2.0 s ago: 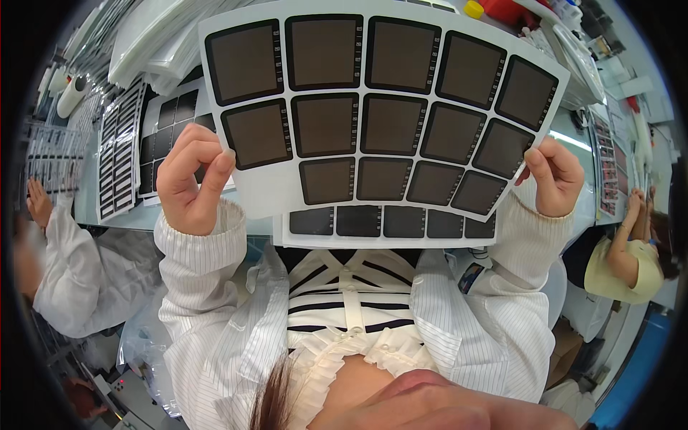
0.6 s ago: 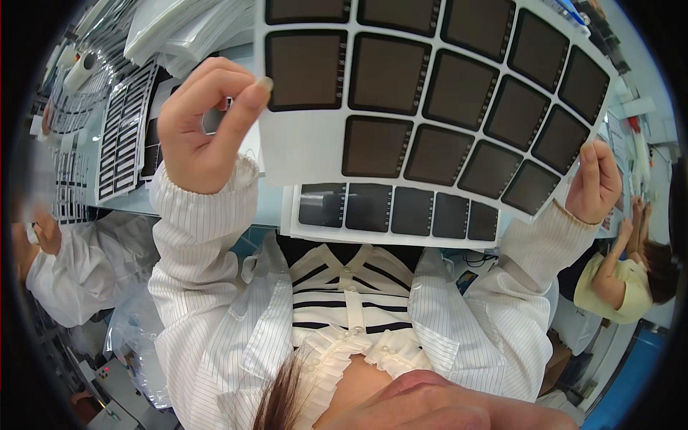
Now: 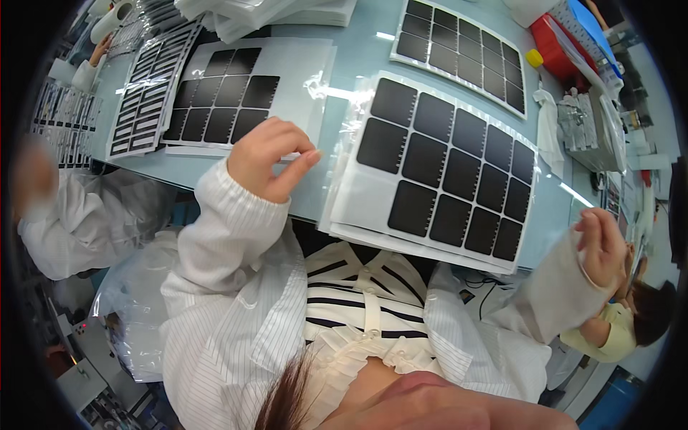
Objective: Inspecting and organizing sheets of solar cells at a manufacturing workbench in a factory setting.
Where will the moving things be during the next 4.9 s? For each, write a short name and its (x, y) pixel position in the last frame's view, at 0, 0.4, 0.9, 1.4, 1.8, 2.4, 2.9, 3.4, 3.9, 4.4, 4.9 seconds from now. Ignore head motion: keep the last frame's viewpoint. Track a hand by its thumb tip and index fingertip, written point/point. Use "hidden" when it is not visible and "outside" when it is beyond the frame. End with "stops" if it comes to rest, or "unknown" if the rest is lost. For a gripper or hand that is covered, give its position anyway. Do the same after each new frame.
white sheet of dark square cells: (461, 173) (461, 173) (461, 173) (461, 173) (461, 173) (461, 173) (447, 163) (449, 164) (446, 161) stops
single dark square cell: (260, 91) (260, 91) (260, 91) (258, 87) (263, 88) (301, 94) (369, 185) (375, 186) (370, 191) stops
left hand: (312, 158)/(308, 157) (311, 181)/(322, 160) (297, 176)/(313, 151) (293, 174)/(312, 153) (293, 173)/(311, 155) (299, 180)/(313, 160) (324, 187)/(318, 185) (326, 192)/(320, 191) stops
right hand: (590, 216)/(584, 216) (420, 115)/(428, 88) (282, 103)/(287, 65) (278, 103)/(292, 73) (281, 79)/(291, 74) (313, 71)/(315, 65) (397, 182)/(400, 175) (400, 186)/(405, 178) (397, 188)/(402, 178) (399, 185)/(405, 173) (445, 164)/(425, 155)

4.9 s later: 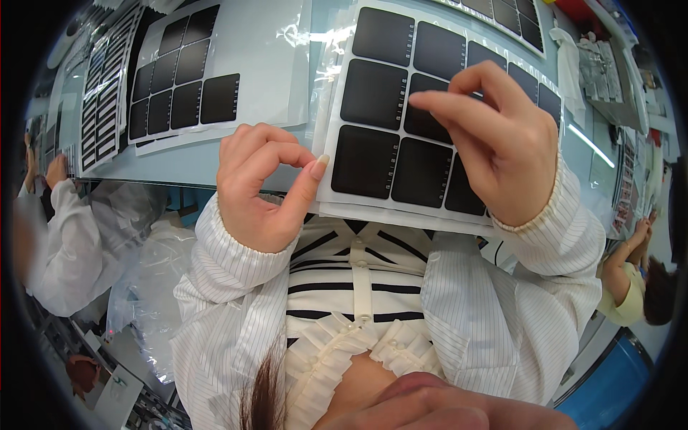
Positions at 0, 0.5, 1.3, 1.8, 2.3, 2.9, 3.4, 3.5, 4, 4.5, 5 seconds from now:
white sheet of dark square cells: (467, 116) (468, 118) (474, 123) (478, 126) (477, 127) (482, 128) (497, 13) outside outside outside outside
single dark square cell: (365, 162) (365, 162) (365, 162) (365, 162) (369, 159) (371, 162) (398, 4) outside outside outside outside
right hand: (463, 116)/(436, 105) (459, 136)/(418, 118) (472, 152)/(443, 136) (584, 153)/(584, 136) (572, 163)/(563, 147) (570, 166)/(564, 167) (601, 54)/(593, 58) (584, 22)/(577, 27) (536, 7)/(536, 16) (519, 47)/(536, 17) (544, 38)/outside

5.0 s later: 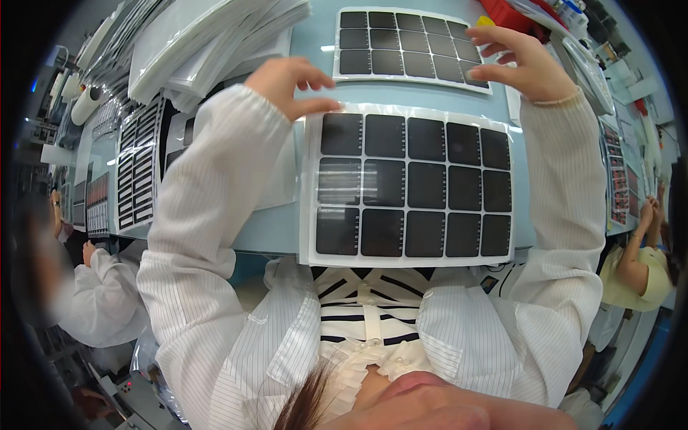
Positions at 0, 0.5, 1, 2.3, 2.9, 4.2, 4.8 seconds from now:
white sheet of dark square cells: (426, 185) (426, 185) (426, 185) (402, 180) (411, 183) (415, 208) (405, 221)
clear plastic film: (424, 183) (424, 183) (417, 186) (558, 249) (570, 213) hidden hidden
left hand: (331, 110)/(322, 83) (331, 156)/(323, 105) (318, 96)/(313, 101) (298, 104)/(292, 124) (287, 133)/(288, 156) (294, 199)/(285, 211) (280, 218)/(274, 226)
right hand: (472, 78)/(469, 36) (360, 113)/(343, 93) (354, 111)/(354, 109) (659, 258)/(655, 253) (563, 196)/(586, 182) (537, 186)/(537, 200) (532, 198)/(534, 212)

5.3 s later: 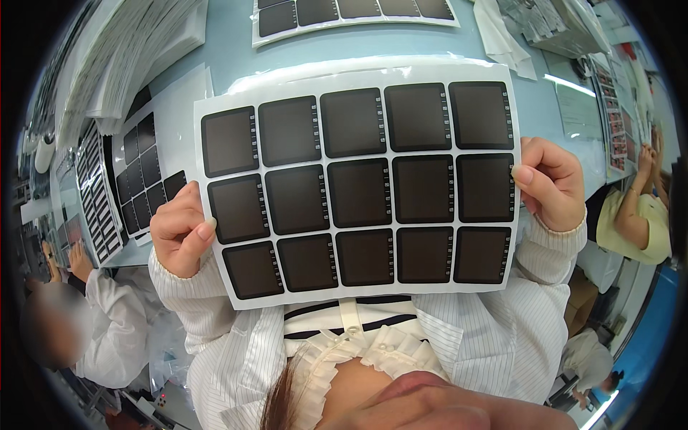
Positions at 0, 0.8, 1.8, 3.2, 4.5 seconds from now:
white sheet of dark square cells: (359, 192) (344, 192) (376, 156) (390, 147) (368, 149)
left hand: (210, 229)/(208, 234) (190, 235)/(194, 242) (207, 178)/(207, 202) (217, 173)/(222, 202) (292, 256)/(227, 174)
right hand: (519, 169)/(523, 183) (519, 184)/(523, 192) (551, 120)/(544, 138) (558, 106)/(556, 121) (503, 114)/(503, 127)

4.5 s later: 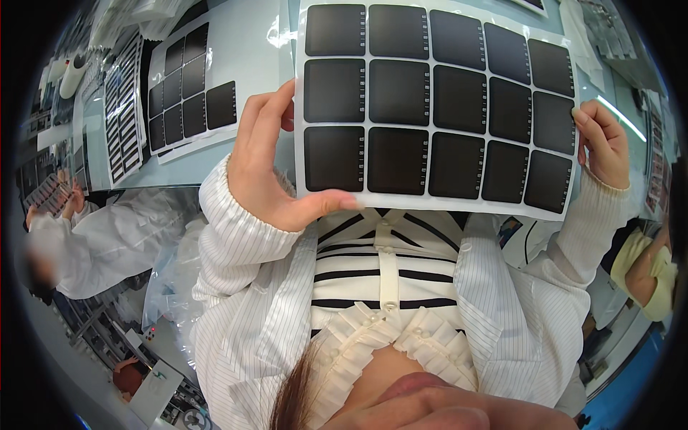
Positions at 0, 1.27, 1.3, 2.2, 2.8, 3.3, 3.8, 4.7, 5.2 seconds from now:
white sheet of dark square cells: (459, 100) (450, 121) (451, 121) (457, 122) (459, 121) (459, 123) (459, 124) (443, 129) (420, 139)
left hand: (349, 195)/(296, 86) (283, 76)/(279, 100) (284, 76)/(280, 100) (288, 79)/(280, 102) (288, 84)/(280, 102) (287, 84)/(280, 102) (288, 82)/(281, 101) (283, 81)/(272, 105) (267, 86)/(267, 108)
right hand: (580, 112)/(576, 125) (504, 200)/(503, 121) (500, 200)/(499, 121) (519, 160)/(540, 126) (490, 160)/(506, 122) (501, 158)/(521, 121) (561, 159)/(561, 119) (630, 121)/(647, 118) (558, 148)/(563, 126)

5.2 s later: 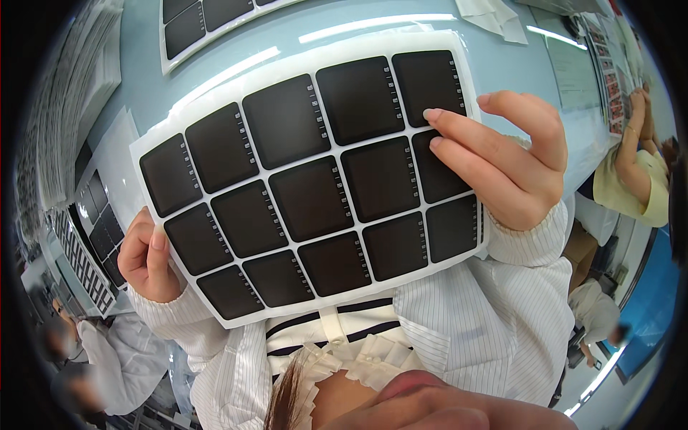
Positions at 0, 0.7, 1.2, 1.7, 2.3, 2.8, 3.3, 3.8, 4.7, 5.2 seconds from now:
white sheet of dark square cells: (312, 199) (314, 198) (315, 198) (315, 191) (336, 185) (337, 183) (259, 118) outside outside outside
left hand: (159, 230)/(171, 243) (162, 228)/(168, 245) (162, 229)/(171, 241) (163, 223)/(168, 243) (194, 237)/(184, 240) (197, 237)/(191, 251) (115, 227)/(114, 238) (68, 189)/(74, 195) outside/(180, 5) (195, 12)/(174, 6)
right hand: (460, 166)/(459, 138) (467, 165)/(462, 140) (509, 151)/(490, 124) (496, 177)/(496, 129) (487, 125)/(482, 132) (505, 134)/(506, 132) (572, 101)/(574, 95) (619, 33)/(606, 18) outside outside

